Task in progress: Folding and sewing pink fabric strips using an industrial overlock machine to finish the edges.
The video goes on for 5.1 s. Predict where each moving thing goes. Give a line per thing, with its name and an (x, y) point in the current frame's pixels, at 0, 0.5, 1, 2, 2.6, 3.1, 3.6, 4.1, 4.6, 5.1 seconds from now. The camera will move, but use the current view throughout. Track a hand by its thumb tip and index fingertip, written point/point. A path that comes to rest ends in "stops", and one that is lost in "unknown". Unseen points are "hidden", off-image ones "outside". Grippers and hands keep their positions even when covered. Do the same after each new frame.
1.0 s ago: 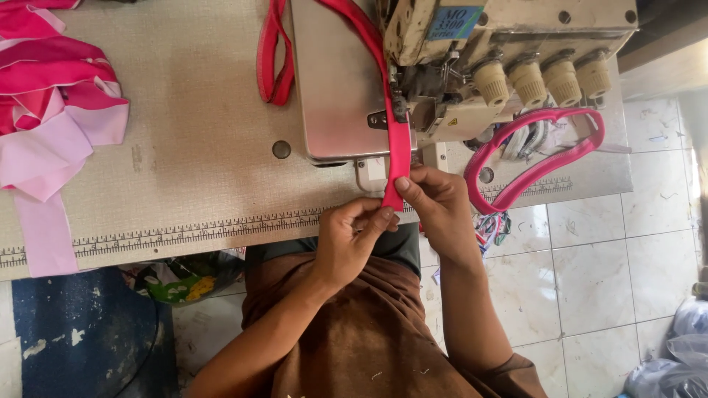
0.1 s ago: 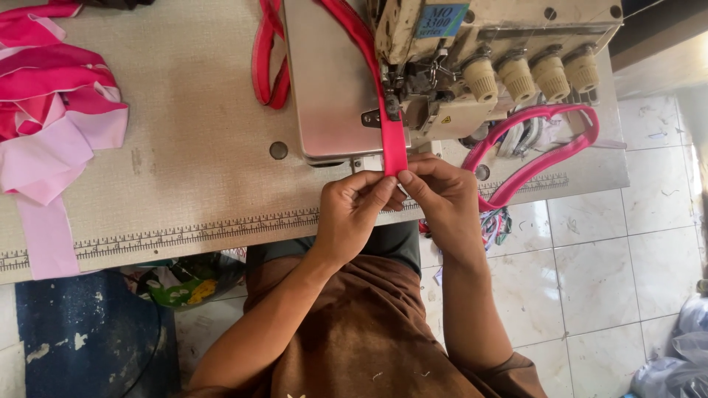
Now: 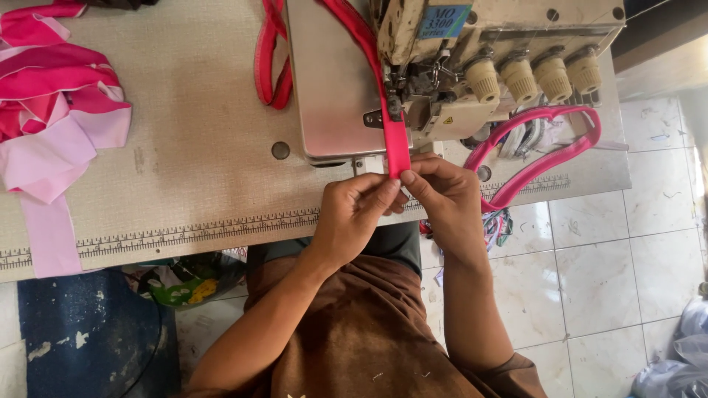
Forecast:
folded bright pink fabric strip: (368, 46) (371, 43) (368, 37) (372, 35) (371, 30) (345, 135) (325, 216) (310, 277) (426, 307) (402, 234)
left hand: (399, 185)/(406, 191) (397, 165)/(398, 154) (391, 145)/(390, 133) (391, 146)/(389, 142) (388, 137)/(387, 126) unknown
right hand: (399, 173)/(397, 172) (400, 165)/(399, 173) (418, 155)/(407, 170) (422, 165)/(414, 179) (421, 164)/(414, 175) (423, 164)/(416, 176) (419, 165)/(411, 175) (399, 212)/(346, 178) (506, 143)/(497, 151) (637, 169)/(631, 192)

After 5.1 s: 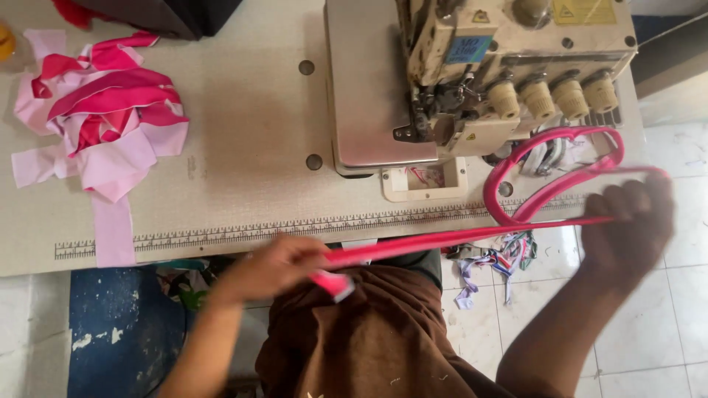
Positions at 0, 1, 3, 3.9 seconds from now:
folded bright pink fabric strip: (426, 242) (409, 187) (573, 169) (556, 194)
bunch of pink and lilac fabric strips: (108, 119) (108, 119) (91, 103) (139, 155)
left hand: (329, 265)/(336, 271) (147, 136)/(148, 133) (129, 154)/(119, 141) (210, 193)/(200, 167)
right hand: (659, 188)/(653, 210) outside (523, 215)/(508, 228) (259, 223)/(260, 198)

